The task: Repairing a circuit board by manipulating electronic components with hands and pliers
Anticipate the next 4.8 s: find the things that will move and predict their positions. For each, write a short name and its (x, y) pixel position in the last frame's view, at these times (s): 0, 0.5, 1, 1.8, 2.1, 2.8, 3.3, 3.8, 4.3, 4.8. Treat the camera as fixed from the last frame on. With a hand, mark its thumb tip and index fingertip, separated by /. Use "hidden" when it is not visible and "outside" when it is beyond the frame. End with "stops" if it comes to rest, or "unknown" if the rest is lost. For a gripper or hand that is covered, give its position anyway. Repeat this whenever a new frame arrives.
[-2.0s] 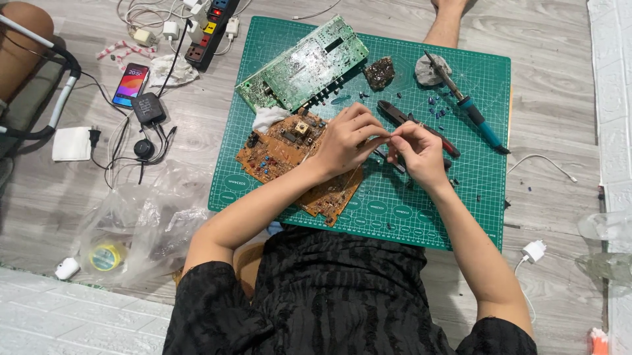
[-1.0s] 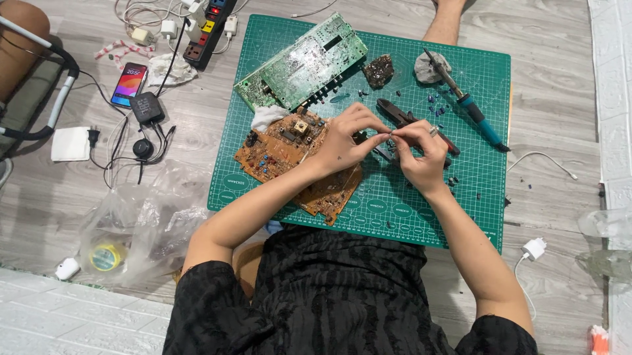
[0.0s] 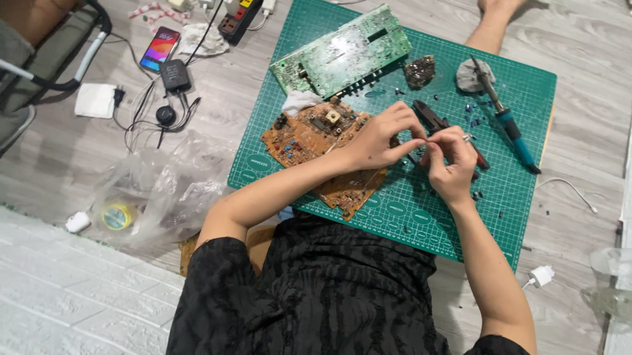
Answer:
tiny electronic component: (427, 141) (424, 143) (422, 144) (423, 147) (423, 154) (428, 145) (426, 136) stops
left hand: (423, 140)/(420, 140) (422, 143)/(423, 140) (420, 144)/(418, 143) (421, 148)/(420, 146) (420, 155)/(421, 152) (425, 145)/(425, 144) (421, 133)/(420, 132) stops
right hand: (431, 139)/(428, 138) (430, 143)/(427, 144) (426, 143)/(425, 144) (423, 150)/(429, 141) (424, 155)/(433, 141) (432, 145)/(437, 139) (431, 152)/(428, 136) (423, 153)/(423, 134) (423, 151)/(423, 132) (418, 154)/(420, 130)

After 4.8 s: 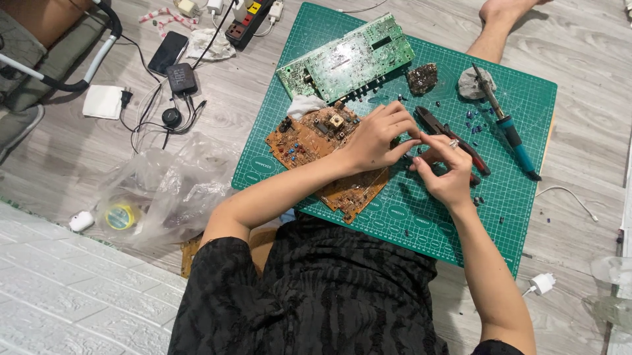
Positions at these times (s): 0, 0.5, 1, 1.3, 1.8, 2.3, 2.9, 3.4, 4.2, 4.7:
right hand: (417, 156)/(420, 133) (422, 150)/(421, 135) (425, 153)/(423, 135) (426, 157)/(421, 134) (436, 158)/(421, 135) (436, 158)/(420, 135) (425, 152)/(420, 137) (424, 155)/(421, 141) (419, 153)/(419, 143) (417, 152)/(419, 147)

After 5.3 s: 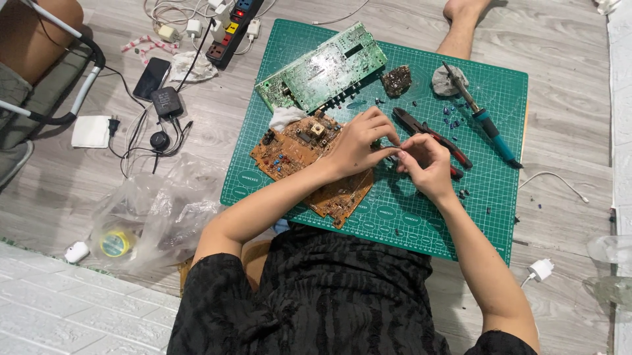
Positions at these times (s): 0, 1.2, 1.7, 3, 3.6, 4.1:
left hand: (399, 147)/(394, 144) (401, 144)/(398, 143) (400, 142)/(400, 131) stops
right hand: (401, 152)/(404, 148) (401, 152)/(402, 144) (400, 153)/(400, 142) (394, 163)/(393, 143) (395, 158)/(395, 142) (401, 150)/(399, 142)

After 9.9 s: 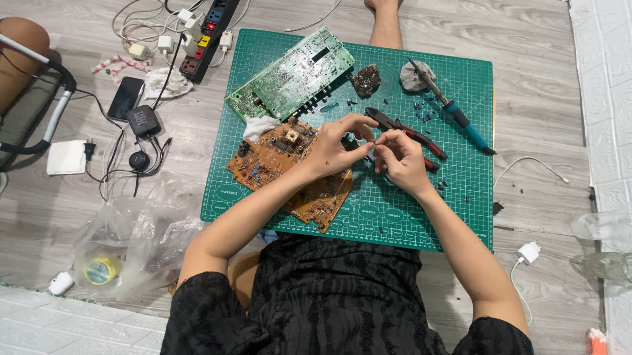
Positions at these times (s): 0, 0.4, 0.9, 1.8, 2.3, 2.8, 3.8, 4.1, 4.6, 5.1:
left hand: (373, 144)/(378, 125) (372, 143)/(376, 125) (371, 145)/(372, 145) (371, 144)/(369, 145) stops

